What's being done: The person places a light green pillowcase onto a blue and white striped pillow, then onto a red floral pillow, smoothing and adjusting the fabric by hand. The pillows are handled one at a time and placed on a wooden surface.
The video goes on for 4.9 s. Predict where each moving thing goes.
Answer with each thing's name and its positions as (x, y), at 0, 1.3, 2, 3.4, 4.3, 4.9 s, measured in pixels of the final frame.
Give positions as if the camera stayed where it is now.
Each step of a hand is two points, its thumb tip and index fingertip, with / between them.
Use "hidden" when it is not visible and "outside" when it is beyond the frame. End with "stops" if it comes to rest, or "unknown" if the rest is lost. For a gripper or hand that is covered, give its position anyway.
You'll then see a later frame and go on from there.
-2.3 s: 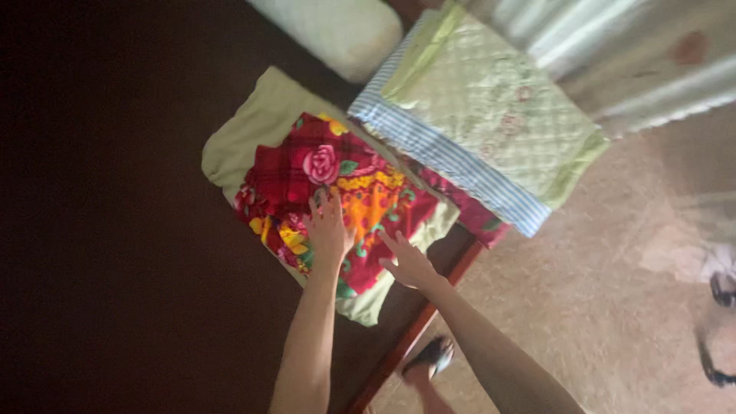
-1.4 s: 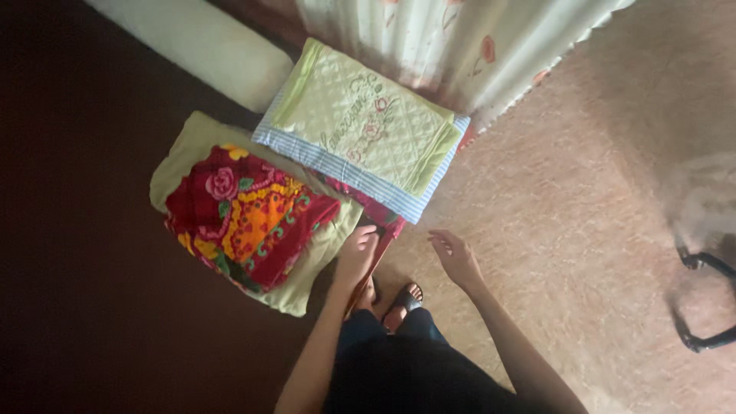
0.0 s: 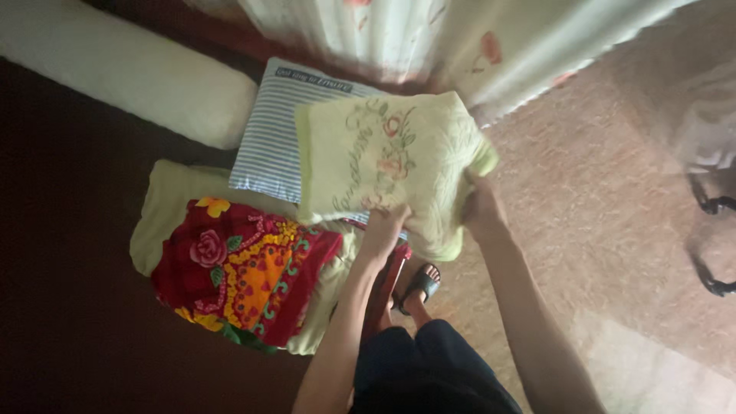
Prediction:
light green embroidered pillowcase: (393, 167) (593, 169) (558, 210) (549, 135) (427, 119) (420, 139)
left hand: (403, 207)/(407, 214) (637, 139)/(620, 173) (594, 188)/(581, 175) (550, 119)/(571, 107) (460, 130)/(368, 52) (436, 106)/(339, 49)
right hand: (465, 167)/(458, 177) (654, 133)/(671, 93) (578, 261)/(590, 232) (589, 245)/(601, 216) outside (365, 20)/(368, 25)

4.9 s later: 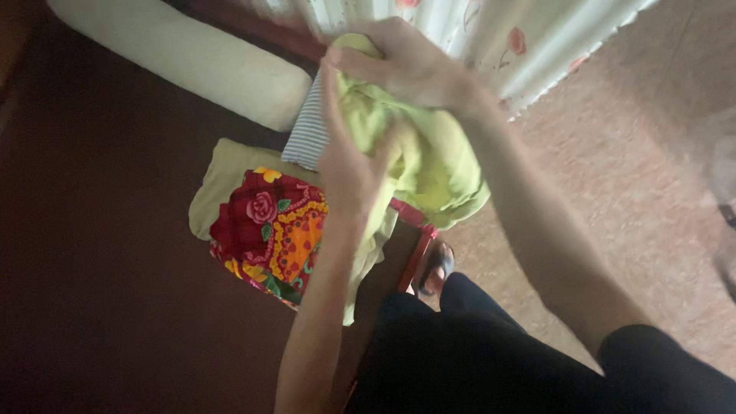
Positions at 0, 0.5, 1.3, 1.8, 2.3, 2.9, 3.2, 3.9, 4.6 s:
light green embroidered pillowcase: (408, 155) (282, 177) (419, 201) (410, 212) (411, 177) (429, 51) outside (601, 65) (612, 102)
blue and white striped pillow: (308, 132) (308, 132) (308, 132) (308, 132) (404, 69) outside outside (632, 127) (688, 184)
left hand: (399, 130)/(327, 83) (199, 189)/(205, 181) (417, 261)/(407, 248) (363, 196)/(354, 180) (364, 169)/(372, 153) (428, 18)/(442, 0) outside (587, 14)/(577, 27) (584, 65)/(577, 71)
right hand: (342, 62)/(352, 63) (411, 252)/(393, 258) (501, 211)/(511, 208) (424, 142)/(434, 117) (376, 111)/(381, 84) (649, 102)/(659, 93) (644, 103)/(652, 96) (530, 125)/(541, 98) (566, 117)/(579, 89)

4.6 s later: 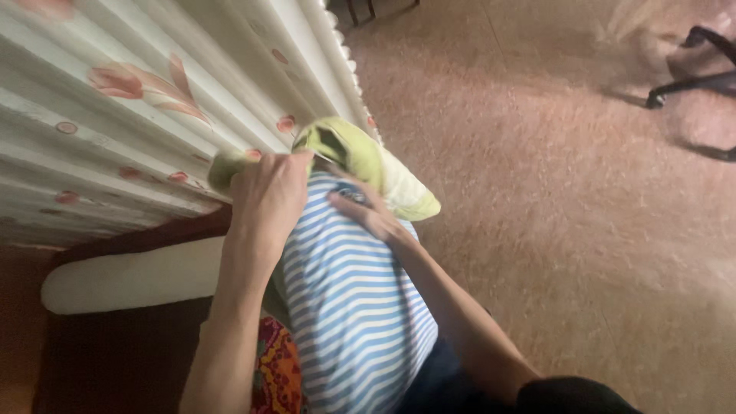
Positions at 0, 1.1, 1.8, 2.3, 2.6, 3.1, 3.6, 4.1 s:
light green embroidered pillowcase: (351, 161) (363, 160) (320, 206) (347, 143) (327, 162) (354, 222) (329, 211) (344, 168)
blue and white striped pillow: (351, 293) (426, 266) (399, 258) (369, 262) (369, 253) (401, 308) (388, 287) (412, 269)
left hand: (297, 166)/(303, 168) (271, 230)/(264, 220) (275, 206)/(238, 183) (325, 174)/(300, 130) (347, 196)/(343, 178) (302, 130)/(308, 139) (278, 194)/(254, 183) (367, 214)/(371, 235)
right hand: (334, 200)/(334, 162) (393, 133)/(381, 124) (376, 122)/(370, 110) (357, 163)/(363, 136) (345, 141)/(358, 114) (328, 139)/(335, 108) (332, 134)/(338, 106) (342, 125)/(346, 96)

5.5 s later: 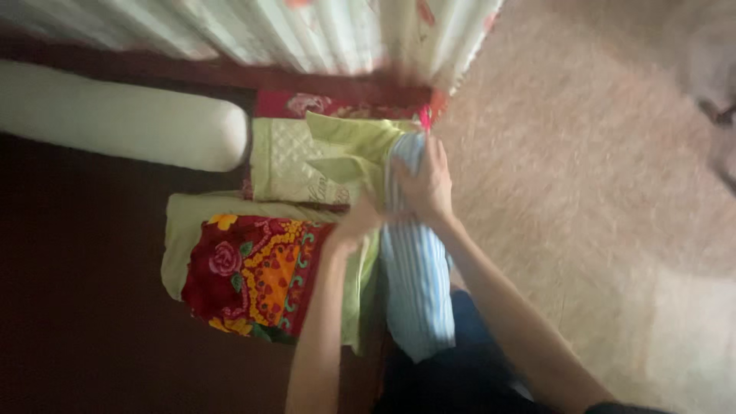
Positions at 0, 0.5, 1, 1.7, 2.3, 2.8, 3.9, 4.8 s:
light green embroidered pillowcase: (359, 173) (351, 192) (376, 175) (413, 195) (365, 151) (336, 170) (317, 183) (338, 170)
blue and white striped pillow: (414, 247) (416, 270) (413, 297) (428, 314) (384, 260) (371, 245) (351, 272) (366, 256)
left hand: (398, 192)/(366, 172) (341, 194)/(339, 178) (397, 212)/(405, 207) (411, 274)/(370, 235) (321, 249)/(315, 238) (306, 244)/(273, 243) (298, 277)/(282, 256) (403, 234)/(396, 210)
right hand: (399, 156)/(423, 124) (386, 214)/(410, 172) (378, 205)/(394, 176) (361, 206)/(372, 179) (382, 204)/(386, 184) (303, 234)/(307, 194) (374, 168)/(372, 169) (429, 212)/(430, 202)

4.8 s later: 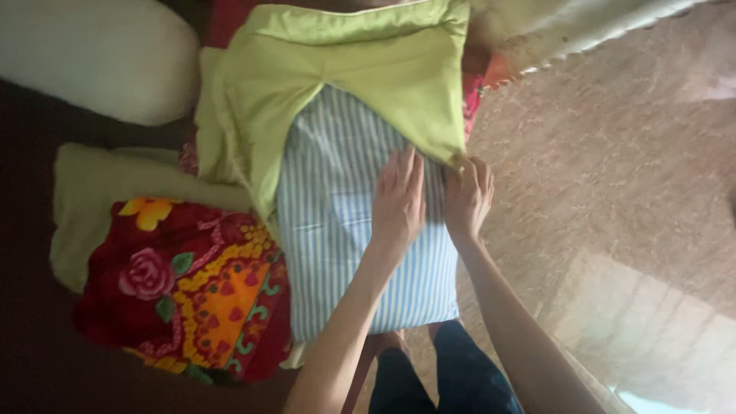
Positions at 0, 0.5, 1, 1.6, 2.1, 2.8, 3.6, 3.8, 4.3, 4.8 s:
light green embroidered pillowcase: (345, 80) (372, 94) (394, 74) (412, 65) (383, 72) (404, 79) (425, 73) (405, 69) (401, 75) (380, 79)
blue and white striped pillow: (366, 207) (376, 222) (392, 203) (409, 183) (389, 185) (405, 187) (406, 179) (401, 178) (397, 183) (379, 181)
left hand: (417, 187)/(416, 156) (431, 171)/(423, 151) (431, 147)/(414, 125) (484, 146)/(471, 129) (472, 210)/(460, 171) (449, 238)/(460, 201) (449, 212)/(452, 185) (462, 184)/(454, 168) (469, 178)/(467, 163) (488, 202)/(488, 207)
right hand: (456, 165)/(460, 153) (450, 182)/(449, 174) (489, 198)/(497, 177) (454, 234)/(477, 201) (450, 202)/(455, 190) (437, 193)/(447, 173) (495, 204)/(500, 191) (480, 157)/(481, 152) (475, 232)/(477, 213) (441, 240)/(451, 229)

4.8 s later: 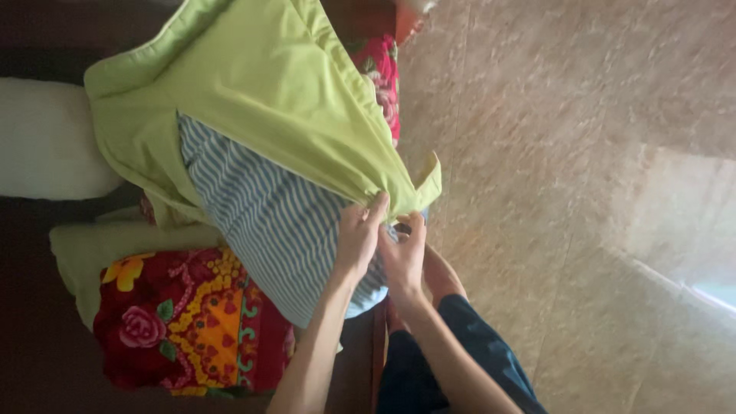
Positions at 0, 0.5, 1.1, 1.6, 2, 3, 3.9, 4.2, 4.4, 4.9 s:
light green embroidered pillowcase: (247, 103) (242, 85) (278, 84) (272, 91) (279, 101) (283, 112) (252, 117) (215, 163) (217, 160) (205, 218)
blue and white striped pillow: (287, 201) (286, 179) (302, 177) (300, 185) (308, 197) (313, 192) (300, 189) (251, 232) (262, 217) (229, 220)
left hand: (386, 197)/(398, 196) (398, 244)/(383, 191) (378, 212)/(375, 180) (419, 202)/(421, 186) (424, 199)/(421, 178) (408, 150)/(394, 143) (369, 192)/(357, 166) (284, 269)/(257, 262) (296, 254)/(293, 242) (266, 238)/(252, 224)
right hand: (380, 231)/(394, 214) (408, 175)/(408, 166) (416, 186)/(421, 168) (432, 184)/(436, 166) (424, 172)/(430, 172) (422, 191)/(425, 174) (433, 161)/(441, 142) (289, 288)/(265, 251) (298, 281)/(253, 243) (239, 227)/(186, 218)

